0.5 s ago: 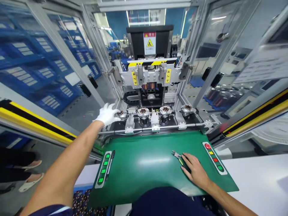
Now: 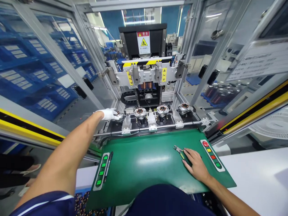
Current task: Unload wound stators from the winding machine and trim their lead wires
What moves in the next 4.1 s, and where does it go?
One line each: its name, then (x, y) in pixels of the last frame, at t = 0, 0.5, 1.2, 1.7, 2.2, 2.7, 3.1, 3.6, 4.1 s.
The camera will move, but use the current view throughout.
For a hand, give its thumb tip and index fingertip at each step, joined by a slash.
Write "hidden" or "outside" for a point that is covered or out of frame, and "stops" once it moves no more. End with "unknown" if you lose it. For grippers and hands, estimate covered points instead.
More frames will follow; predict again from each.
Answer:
copper-wound stator: (116, 113) (117, 113) (130, 165) (130, 166) (129, 166) (133, 161) stops
copper-wound stator: (140, 111) (140, 111) (141, 110) (141, 110) (143, 159) (144, 157) stops
copper-wound stator: (184, 106) (184, 106) (184, 106) (184, 106) (184, 106) (184, 106) (183, 106) (176, 130) (155, 161)
left hand: (119, 119)/(118, 116) (124, 111)/(119, 111) (130, 170)/(132, 168) (127, 178)/(122, 172) (133, 168)/(120, 159) (152, 120)/(151, 109) (161, 115)/(160, 109) (165, 113)/(162, 110) (165, 109)/(162, 108)
right hand: (184, 159)/(182, 151) (184, 159)/(182, 151) (145, 117)/(143, 111) (134, 114)/(138, 111) (144, 161)/(144, 160) (186, 111)/(184, 104) (183, 113)/(183, 109) (179, 137)/(175, 134) (155, 169)/(153, 162)

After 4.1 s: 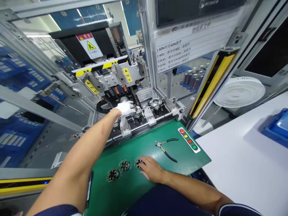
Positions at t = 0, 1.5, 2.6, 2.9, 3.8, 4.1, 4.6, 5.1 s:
copper-wound stator: (134, 109) (111, 196) outside outside outside outside outside outside
left hand: (136, 109)/(135, 109) (116, 192)/(101, 188) outside outside outside outside outside outside
right hand: (141, 172)/(138, 165) (158, 169)/(152, 161) outside outside outside outside outside outside

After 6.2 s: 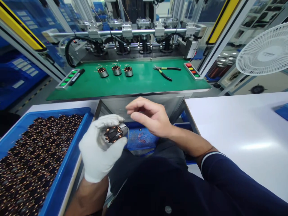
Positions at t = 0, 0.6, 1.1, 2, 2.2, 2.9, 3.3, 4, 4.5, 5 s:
copper-wound stator: (116, 133) (118, 139) (115, 141) (114, 133) (120, 131) (107, 148) (98, 135) (88, 155) (114, 161) (87, 151)
left hand: (125, 134)/(118, 123) (128, 142)/(122, 129) (130, 141)/(123, 128) (114, 138)/(123, 133) (111, 141)/(94, 126) unknown
right hand: (128, 117)/(125, 114) (126, 143)/(118, 128) (124, 146)/(124, 142) (123, 132)/(125, 132) (123, 122)/(127, 125) (108, 141)/(111, 141) (104, 131)/(110, 130) (92, 147)/(94, 148) unknown

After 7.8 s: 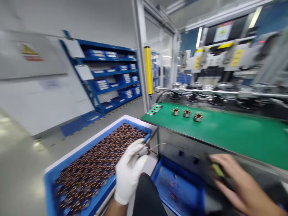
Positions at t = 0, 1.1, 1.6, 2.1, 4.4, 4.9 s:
green and black wire cutters: (218, 172) (175, 182) (179, 186) (175, 187) hidden (235, 128)
copper-wound stator: (144, 148) (156, 156) (152, 158) (154, 162) hidden hidden
left hand: (146, 157)/(142, 148) (156, 165)/(155, 156) (155, 164)/(147, 147) (157, 169)/(147, 147) (103, 190)/(117, 168) (102, 181)/(113, 163)
right hand: (209, 177)/(200, 162) (183, 199)/(168, 169) (189, 208)/(172, 171) outside/(167, 181) unknown

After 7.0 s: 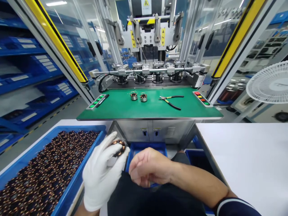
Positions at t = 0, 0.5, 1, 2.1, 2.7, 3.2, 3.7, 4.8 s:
copper-wound stator: (118, 148) (116, 148) (117, 145) (125, 161) (127, 164) (119, 161) (123, 161) (122, 172)
left hand: (123, 150)/(120, 144) (123, 151)/(120, 145) (125, 151)/(118, 141) (131, 160)/(120, 148) (133, 163)/(118, 146) (127, 159)/(119, 147) (131, 157)/(125, 147) (128, 170)/(125, 160)
right hand: (129, 176)/(130, 173) (129, 159)/(129, 166) (129, 176)/(133, 174) (136, 143)/(139, 148) (136, 146)/(138, 145) (135, 150)/(142, 152) (132, 156)/(138, 158) (136, 178)/(135, 173)

